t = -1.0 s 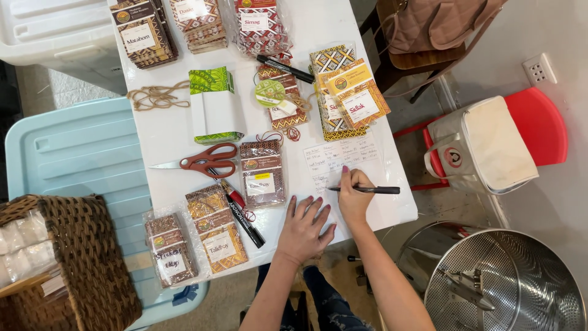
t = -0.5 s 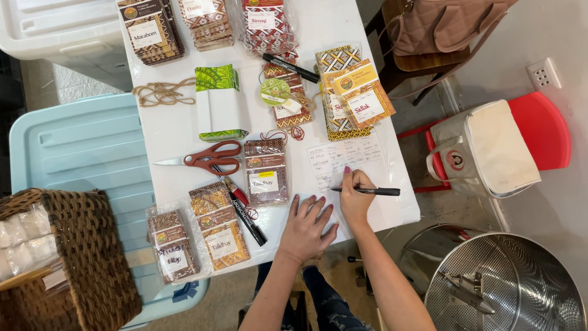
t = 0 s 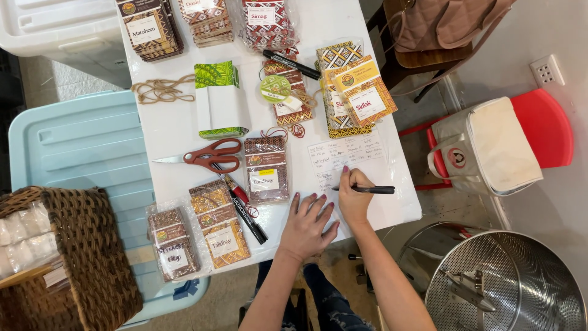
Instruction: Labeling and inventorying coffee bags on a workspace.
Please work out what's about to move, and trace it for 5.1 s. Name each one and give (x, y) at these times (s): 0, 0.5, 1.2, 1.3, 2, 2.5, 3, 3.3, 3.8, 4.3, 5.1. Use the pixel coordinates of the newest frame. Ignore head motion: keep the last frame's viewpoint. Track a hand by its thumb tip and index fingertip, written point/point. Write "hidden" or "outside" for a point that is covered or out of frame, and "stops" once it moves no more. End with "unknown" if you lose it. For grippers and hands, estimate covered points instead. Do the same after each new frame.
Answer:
thin black pen: (365, 189) (368, 190) (369, 191) (373, 190) (327, 192) (294, 193) (283, 194) stops
plastic-wrapped pack of brown Talidhay labels: (266, 169) (266, 169) (266, 169) (266, 169) (266, 169) (266, 169) (266, 172) (267, 188) (280, 221) (271, 222) (268, 231)
left hand: (337, 221)/(333, 205) (337, 221)/(333, 205) (337, 221)/(332, 205) (337, 223)/(332, 206) (336, 224)/(329, 212) (254, 193)/(238, 176) (261, 200)/(249, 179) (258, 222)/(250, 205) (282, 239)/(267, 209) (285, 230)/(261, 196) (284, 228)/(257, 231)
right hand: (347, 167)/(351, 191) (353, 168)/(352, 191) (355, 166)/(356, 189) (361, 165)/(359, 188) (362, 163)/(355, 183) (305, 179)/(314, 175) (281, 190)/(284, 166) (285, 206)/(287, 190) (299, 228)/(299, 204) (276, 215)/(266, 213) (276, 208)/(265, 205)

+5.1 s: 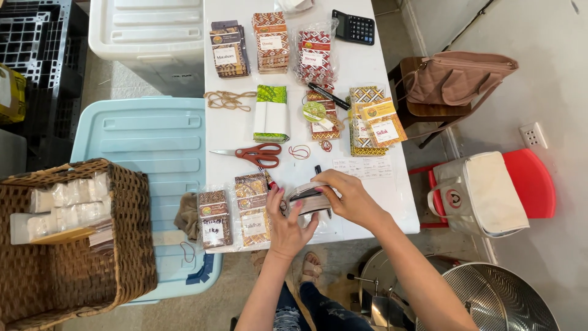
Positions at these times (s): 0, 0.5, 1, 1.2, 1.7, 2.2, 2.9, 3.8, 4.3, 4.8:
plastic-wrapped pack of brown Talidhay labels: (310, 201) (310, 200) (311, 200) (306, 186) (306, 170) (305, 144) stops
loose bunch of brown Talidhay labels: (308, 191) (309, 190) (361, 164) (393, 167) (366, 188) (315, 187) (276, 166) (290, 173) (305, 178) (300, 180)
left hand: (313, 212)/(301, 201) (320, 211)/(312, 193) (305, 208)/(306, 191) (304, 191)/(296, 169) (297, 168)/(288, 150) (301, 190)/(337, 192) (264, 166)/(291, 168) (302, 184)/(291, 172) (311, 196)/(314, 188) (307, 199)/(305, 186)
right hand: (318, 185)/(312, 181) (320, 185)/(312, 180) (397, 152)/(395, 144) (427, 150)/(426, 147) (385, 160)/(382, 158) (332, 150)/(328, 142) (293, 176)/(301, 168) (310, 191)/(322, 165) (331, 195)/(335, 184) (332, 201)/(335, 196)

